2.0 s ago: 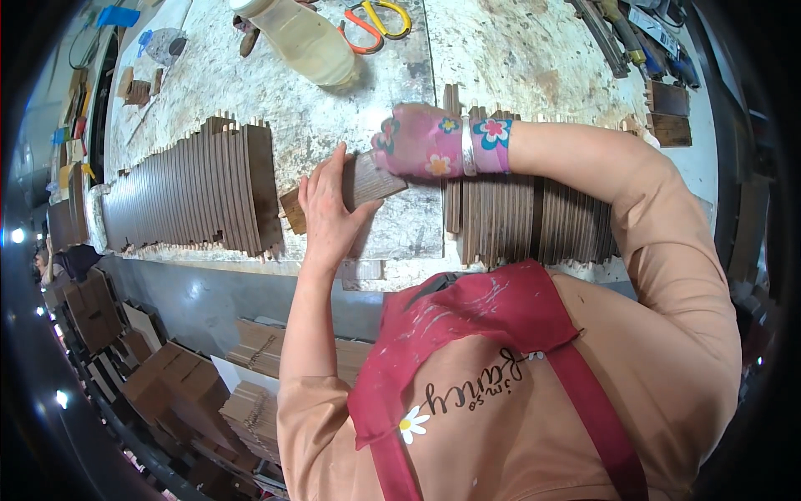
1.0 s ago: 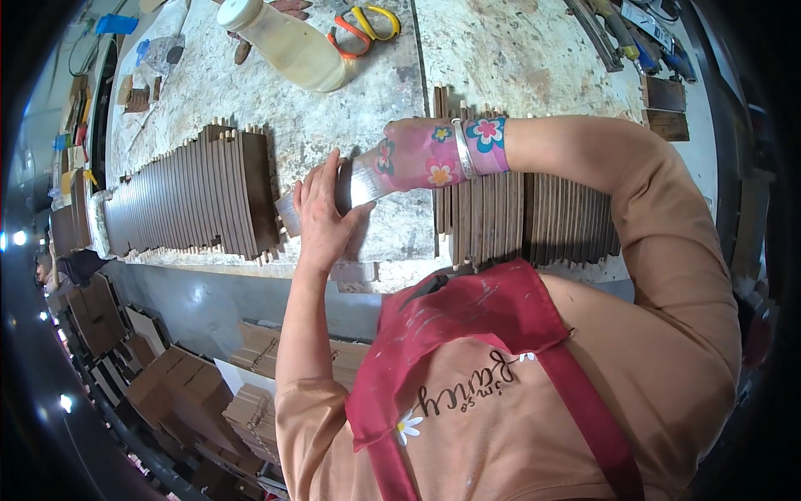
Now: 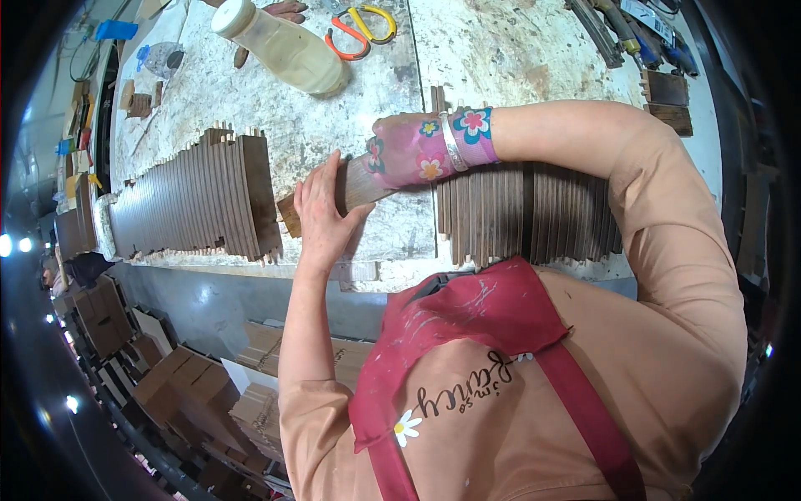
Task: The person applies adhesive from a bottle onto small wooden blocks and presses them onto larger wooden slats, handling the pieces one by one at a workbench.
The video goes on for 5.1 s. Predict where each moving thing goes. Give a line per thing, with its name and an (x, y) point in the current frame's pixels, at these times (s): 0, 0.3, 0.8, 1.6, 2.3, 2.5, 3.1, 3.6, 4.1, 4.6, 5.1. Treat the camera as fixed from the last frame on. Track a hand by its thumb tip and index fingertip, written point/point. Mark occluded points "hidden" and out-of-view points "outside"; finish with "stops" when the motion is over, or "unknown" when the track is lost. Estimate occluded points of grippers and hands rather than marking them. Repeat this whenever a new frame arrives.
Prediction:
brown wooden slat with dowels: (345, 188) (346, 186) (338, 179) (341, 176) (340, 172) (340, 171) stops
left hand: (365, 208)/(337, 152) (365, 210)/(340, 153) (332, 169)/(326, 129) (349, 142)/(334, 115) (349, 141)/(333, 114) (347, 140)/(333, 113) (347, 138)/(332, 113) (346, 138)/(328, 112) stops
right hand: (402, 174)/(397, 165) (396, 176)/(391, 167) (390, 187)/(393, 183) (390, 194)/(373, 198) (386, 199)/(380, 199) (379, 195)/(369, 188) (385, 196)/(377, 195) (384, 195)/(375, 188) (386, 194)/(380, 191) (385, 186)/(373, 182) (389, 190)/(377, 185)

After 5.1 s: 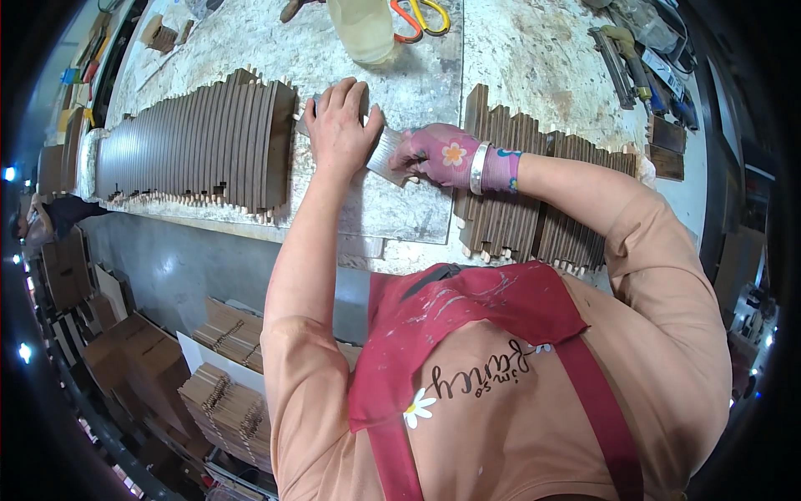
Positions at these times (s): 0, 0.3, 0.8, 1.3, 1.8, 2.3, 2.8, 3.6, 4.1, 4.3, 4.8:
left hand: (375, 110)/(360, 85) (374, 109)/(360, 84) (373, 110)/(359, 84) (372, 109)/(360, 85) (364, 173)/(366, 172) (345, 262)/(342, 256) (366, 122)/(351, 94) (368, 123)/(359, 96) (368, 123)/(354, 94) (371, 134)/(358, 101) (385, 175)/(367, 118)
right hand: (409, 172)/(396, 166) (410, 171)/(397, 168) (412, 181)/(403, 177) (407, 166)/(394, 164) (412, 167)/(399, 166) (404, 169)/(397, 162) (397, 172)/(391, 169) (406, 173)/(391, 173) (403, 165)/(394, 161) (405, 153)/(400, 147) (411, 154)/(402, 146)

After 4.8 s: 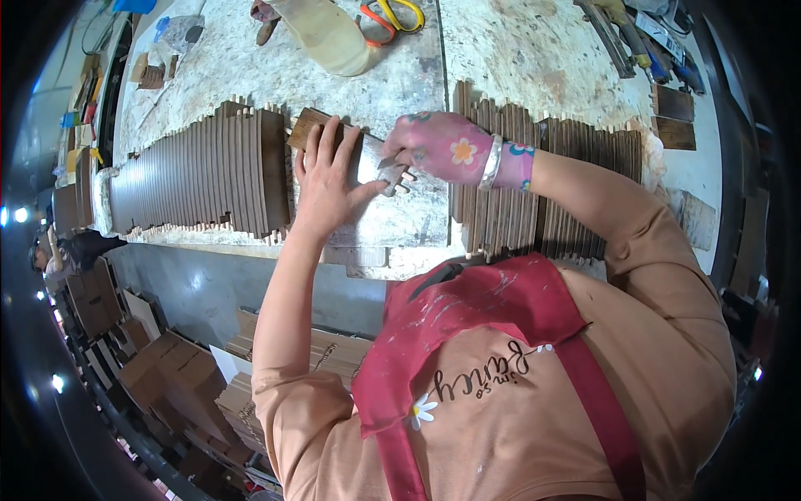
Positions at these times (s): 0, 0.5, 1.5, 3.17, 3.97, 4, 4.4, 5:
brown wooden slat with dowels: (347, 150) (352, 153) (347, 155) (354, 161) (344, 192) (344, 192) (347, 220) (349, 235)
metal scraper blade: (394, 169) (402, 166) (389, 190) (438, 108) (433, 176) (434, 177) (423, 174) (386, 176)
left hand: (381, 184)/(356, 130) (359, 146)/(331, 104) (361, 126)/(341, 97) (377, 192)/(352, 130) (382, 199)/(334, 141) (376, 197)/(334, 141) (346, 185)/(335, 151) (341, 201)/(324, 167)
right hand: (401, 162)/(392, 155) (401, 165)/(396, 161) (392, 184)/(383, 187) (428, 95)/(416, 86) (429, 169)/(416, 155) (429, 168)/(416, 154) (424, 178)/(413, 157) (390, 178)/(380, 153)

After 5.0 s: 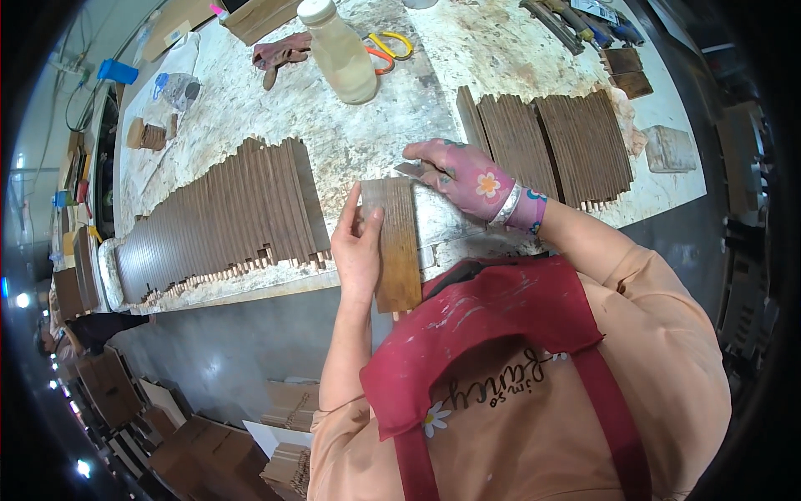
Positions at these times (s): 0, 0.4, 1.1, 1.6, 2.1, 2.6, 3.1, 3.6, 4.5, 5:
brown wooden slat with dowels: (393, 244) (389, 246) (395, 247) (389, 251) (379, 246) (382, 246) (380, 242) (380, 233) (384, 224) (408, 226)
metal scraper blade: (421, 174) (413, 175) (415, 193) (397, 174) (400, 187) (400, 183) (400, 180) (416, 212) (430, 203) (449, 164)
left hand: (379, 213)/(356, 185) (375, 216)/(353, 195) (388, 258)/(379, 239) (377, 264)/(375, 246) (371, 261)/(365, 243) (371, 258)/(364, 243) (360, 254)/(359, 240) (348, 243)/(355, 236) (380, 273)/(376, 273) (407, 287)/(402, 274)
right hand: (424, 175)/(411, 156) (421, 177)/(410, 162) (413, 198)/(407, 189) (402, 174)/(405, 170) (406, 191)/(407, 181) (407, 206)/(404, 202) (408, 186)/(408, 179) (407, 208)/(404, 204) (420, 196)/(419, 191) (449, 157)/(442, 152)

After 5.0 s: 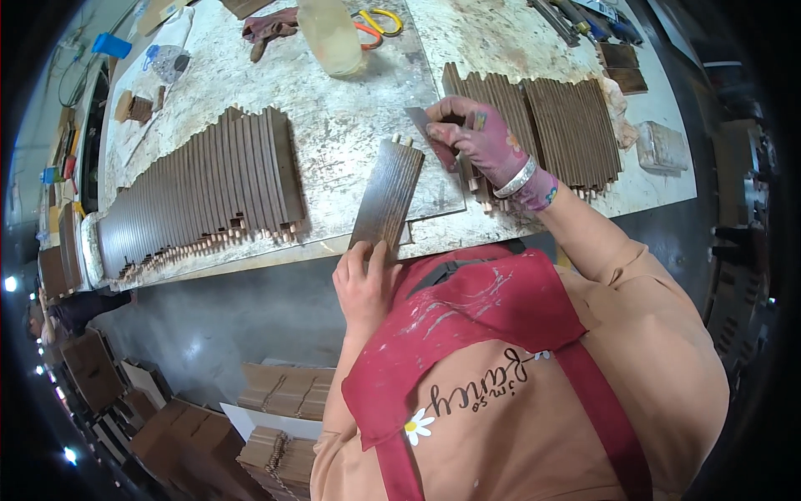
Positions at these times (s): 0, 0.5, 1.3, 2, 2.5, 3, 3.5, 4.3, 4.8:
brown wooden slat with dowels: (386, 200) (385, 202) (343, 172) (297, 151) stops
brown wooden slat with dowels: (463, 125) (463, 125) (463, 125) (463, 125) (435, 122) (423, 132) (411, 136) (400, 152) (400, 152)
metal scraper blade: (431, 137) (477, 131) (582, 192) (574, 197) (609, 166) (619, 135) (610, 126) (490, 130) (534, 138)
translucent bottle with white cap: (329, 33) (329, 33) (329, 33) (329, 33) (329, 33) (329, 33) (329, 33) (329, 33) (309, 39)
left hand: (382, 264)/(377, 250) (334, 247)/(331, 249) (331, 163)/(346, 159) (376, 132)/(352, 100) (428, 136)/(409, 115) (405, 156)/(393, 135) (388, 155)/(381, 141) (364, 119)/(323, 97) (344, 47)/(283, 38)
right hand: (430, 128)/(424, 124) (482, 124)/(477, 117) (588, 186)/(586, 177) (579, 187)/(577, 181) (618, 162)/(612, 157) (623, 125)/(621, 122) (610, 115)/(608, 112) (491, 126)/(484, 121) (535, 131)/(533, 131)

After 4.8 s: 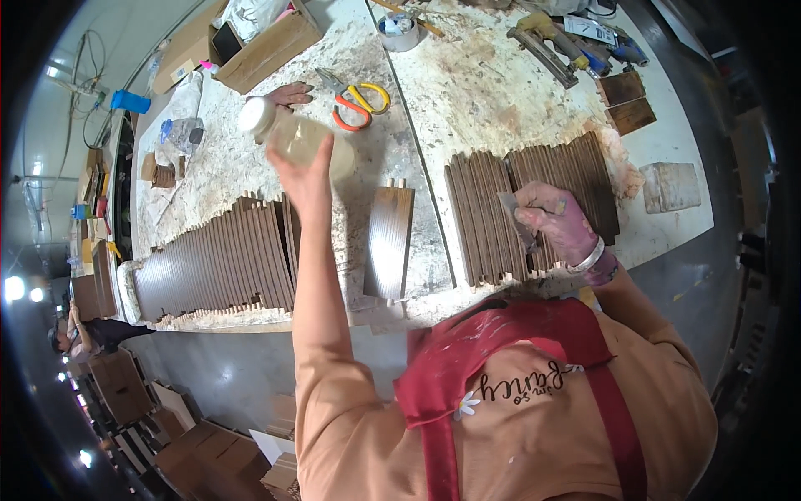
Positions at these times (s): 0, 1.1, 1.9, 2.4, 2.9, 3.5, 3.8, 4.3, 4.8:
metal scraper blade: (517, 220) (433, 188) (451, 199) (442, 195) (447, 205) hidden hidden hidden hidden
translucent bottle with white cap: (297, 139) (355, 288) (280, 144) stops
left hand: (331, 140)/(277, 131) (369, 299)/(327, 273) (298, 136)/(254, 140) (402, 286)/(351, 255) (393, 287)/(342, 257) (418, 283)/(366, 258) (417, 283)/(371, 259) stops
right hand: (517, 214)/(517, 212) (441, 192)/(439, 184) (457, 202)/(455, 195) (449, 197)/(446, 192) (455, 217)/(450, 204) (413, 191)/(410, 184) (408, 194)/(405, 186) (407, 192)/(406, 190) (411, 197)/(403, 191)

